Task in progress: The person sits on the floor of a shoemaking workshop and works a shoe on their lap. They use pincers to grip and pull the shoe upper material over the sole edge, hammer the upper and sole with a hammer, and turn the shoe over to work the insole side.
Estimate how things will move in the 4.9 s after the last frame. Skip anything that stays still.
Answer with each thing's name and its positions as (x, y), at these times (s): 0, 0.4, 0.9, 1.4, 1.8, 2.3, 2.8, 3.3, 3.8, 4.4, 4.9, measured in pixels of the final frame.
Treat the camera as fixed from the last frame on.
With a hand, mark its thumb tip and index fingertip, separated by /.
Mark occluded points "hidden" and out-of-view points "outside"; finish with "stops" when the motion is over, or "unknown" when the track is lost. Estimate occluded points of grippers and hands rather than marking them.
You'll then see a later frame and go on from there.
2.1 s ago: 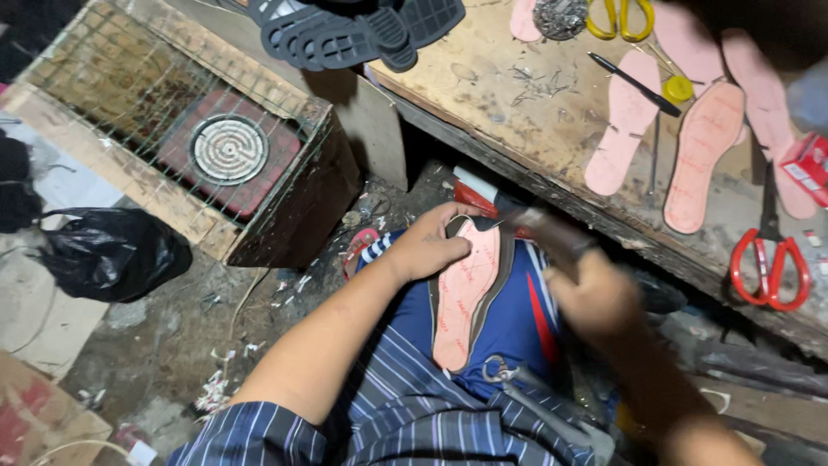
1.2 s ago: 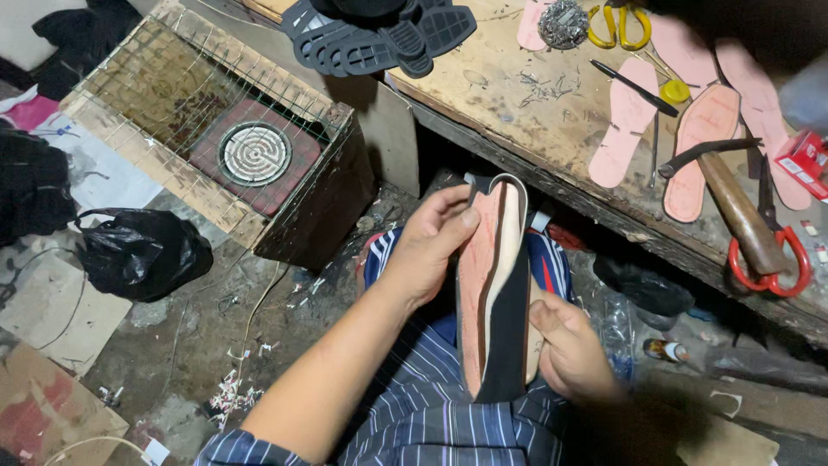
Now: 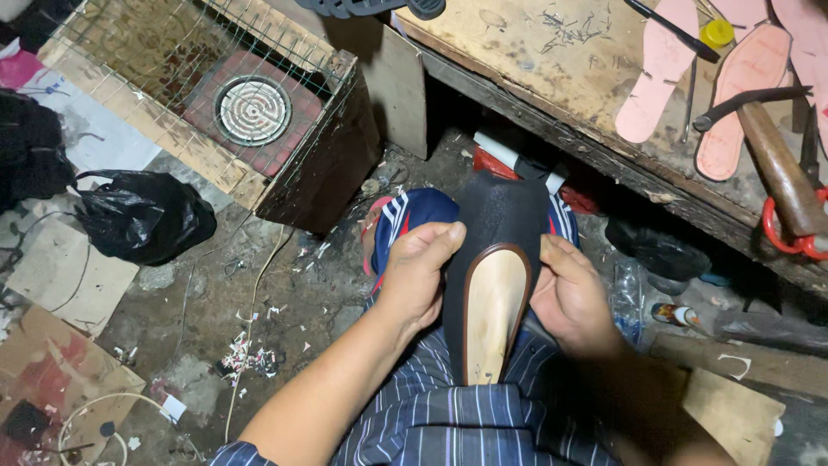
black shoe on a wooden last with pink insole: (494, 274) (505, 272) (528, 187) (477, 237) (467, 237) (487, 229) (485, 232) (483, 234) (488, 237) (537, 211) (522, 226)
grey metal pincers: (563, 338) (563, 338) (535, 327) (570, 284) (550, 283) (535, 247) (526, 259) (523, 253) (528, 317) (568, 301) (541, 277)
left hand: (456, 230)/(467, 236) (474, 225)/(541, 250) (515, 227)/(486, 176) (506, 246)/(512, 216) (509, 260)/(517, 231) (510, 228)/(505, 208) (497, 244)/(502, 217) (507, 229)/(513, 209) (517, 258)/(516, 225) (536, 227)/(538, 172) (497, 237)/(485, 204)
right hand: (548, 235)/(531, 228) (539, 253)/(521, 244) (528, 339)/(535, 300) (543, 311)/(545, 291) (538, 300)/(550, 267) (531, 265)/(548, 247) (522, 289)/(531, 272) (523, 293)/(527, 267) (524, 329)/(524, 293) (566, 311)/(537, 273) (512, 287)/(519, 263)

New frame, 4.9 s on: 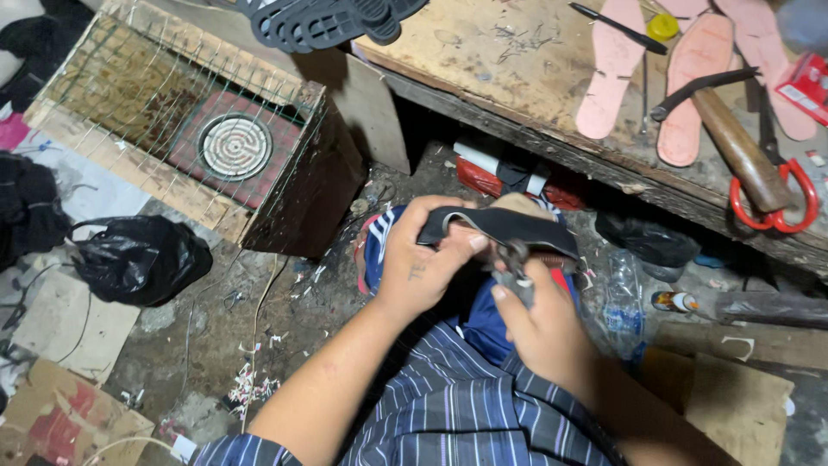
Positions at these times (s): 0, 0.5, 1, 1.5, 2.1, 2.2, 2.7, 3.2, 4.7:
black shoe on a wooden last with pink insole: (498, 230) (458, 222) (461, 233) (456, 241) (462, 242) (462, 240) (467, 236) (453, 236) (475, 248)
grey metal pincers: (515, 280) (453, 265) (445, 277) (463, 294) (457, 303) (454, 301) (444, 286) (499, 302) hidden
left hand: (474, 244)/(460, 214) (416, 257)/(429, 226) (400, 269)/(416, 250) (403, 277)/(418, 253) (410, 281)/(421, 248) (410, 278)/(420, 245) (425, 258)/(422, 228) (401, 280)/(408, 227) (425, 257)/(445, 247)
right hand: (498, 291)/(503, 267) (442, 275)/(453, 249) (461, 295)/(454, 271) (462, 306)/(464, 288) (456, 322)/(461, 306) (456, 318)/(461, 299) (456, 312)/(462, 294) (506, 323)/(505, 288) (511, 324)/(501, 280)

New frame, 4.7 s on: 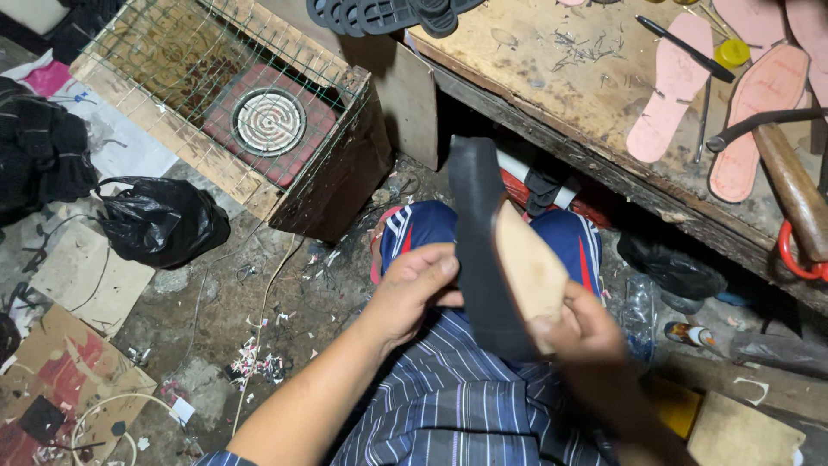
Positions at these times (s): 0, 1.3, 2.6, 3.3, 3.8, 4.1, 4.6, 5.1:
black shoe on a wooden last with pink insole: (502, 256) (528, 217) (541, 241) (544, 251) (512, 260) (524, 255) (511, 264) (510, 267)
grey metal pincers: hidden (547, 362) (571, 257) (564, 275) (582, 278) (578, 278) (567, 290) (583, 293)
left hand: (451, 259)/(471, 250) (522, 236)/(534, 189) (547, 252)/(552, 228) (542, 270)/(558, 236) (552, 271)/(560, 230) (554, 261)/(562, 228) (564, 266)/(568, 244) (558, 283)/(563, 248)
right hand: (529, 338)/(522, 291) (540, 364)/(562, 325) (554, 272)/(567, 250) (573, 303)/(588, 295) (570, 298)/(582, 270) (572, 288)/(586, 276) (562, 318)/(583, 308) (569, 301)/(581, 292)

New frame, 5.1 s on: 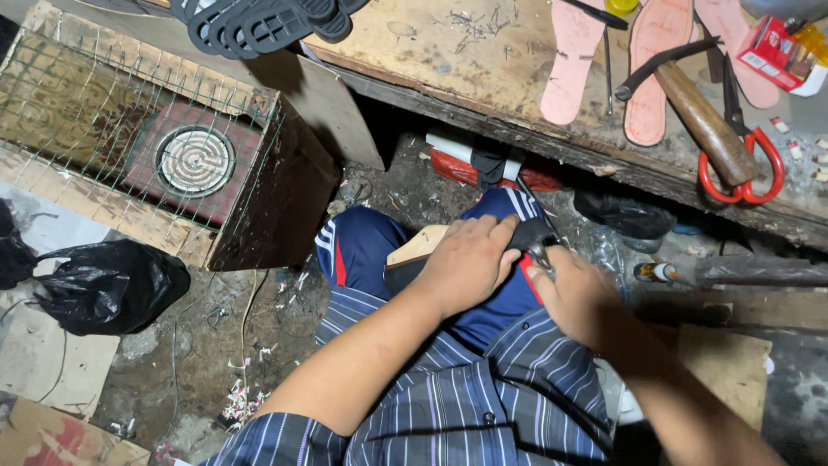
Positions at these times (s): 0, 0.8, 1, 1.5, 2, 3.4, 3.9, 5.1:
grey metal pincers: (542, 260) (541, 265) (549, 262) (534, 262) (534, 258) (525, 255) (528, 262) (532, 270)
left hand: (514, 256)/(512, 221) (513, 248)/(508, 225) (516, 258)/(511, 224) (511, 251)/(520, 223) (520, 247)/(512, 232) (512, 245)/(503, 231) (517, 250)/(502, 246) (521, 256)/(519, 242)
right hand: (530, 271)/(540, 259) (538, 282)/(539, 247) (538, 277)/(542, 251) (534, 286)/(546, 272) (543, 273)/(552, 266) (536, 276)/(545, 265) (539, 282)/(547, 274) (529, 286)/(550, 283)

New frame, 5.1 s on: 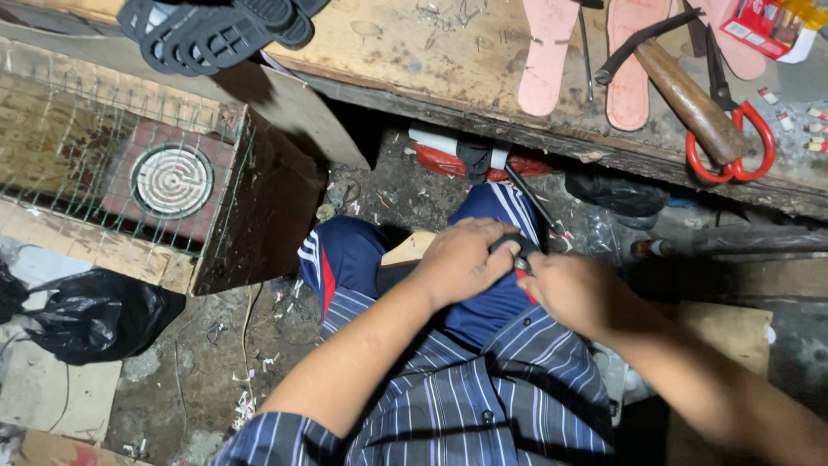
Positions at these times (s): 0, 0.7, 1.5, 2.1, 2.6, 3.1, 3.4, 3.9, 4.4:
wooden-handled cobbler's hammer: (682, 96) (682, 96) (682, 96) (682, 96) (682, 96) (682, 96) (678, 86) (609, 262) (588, 280)
grey metal pincers: (524, 264) (557, 286) (529, 264) (530, 285) (509, 334) (531, 331) stops
left hand: (512, 250)/(510, 235) (503, 242)/(502, 229) (502, 241)/(506, 242) (507, 256)/(513, 245) (508, 249)/(493, 242) (498, 254)/(496, 235) (492, 260)/(500, 249) (498, 267)/(504, 245) (503, 273)/(507, 249)
right hand: (523, 278)/(545, 272) (511, 288)/(531, 299) (515, 291)/(533, 279) (507, 297)/(532, 315) (500, 340)/(517, 321) (582, 247)/(581, 236) (667, 129)/(703, 111) (585, 269)/(580, 251) (556, 254)/(563, 276)

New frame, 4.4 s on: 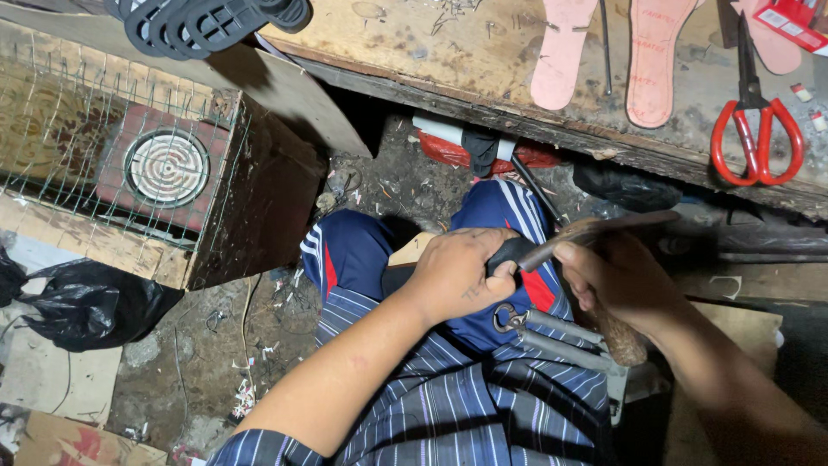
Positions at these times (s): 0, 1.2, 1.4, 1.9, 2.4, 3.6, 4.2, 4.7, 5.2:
black shoe on a wooden last with pink insole: (459, 261) (449, 250) (452, 250) (449, 252) (442, 251) (390, 238) (147, 318) (180, 243) (185, 214)
wooden-handled cobbler's hammer: (598, 285) (531, 253) (643, 200) (481, 232) (557, 168) (691, 89) hidden hidden hidden
grey metal pincers: (559, 339) (559, 339) (559, 339) (559, 339) (559, 339) (559, 339) (569, 283) (574, 285) (584, 287)
left hand: (508, 272)/(513, 247) (420, 165)/(465, 177) (416, 151)/(476, 178) (404, 142)/(467, 157) (444, 190)/(459, 172) (385, 327)/(356, 264) (177, 330)/(172, 342) (169, 249)/(172, 250) (174, 229)/(184, 232)
right hand: (564, 253)/(569, 275) (522, 267)/(522, 236) (570, 255)/(562, 233) (495, 249)/(512, 239) (558, 183)/(589, 176) (496, 239)/(486, 210) (575, 272)/(582, 253) (569, 283)/(599, 264) (578, 282)/(617, 267)

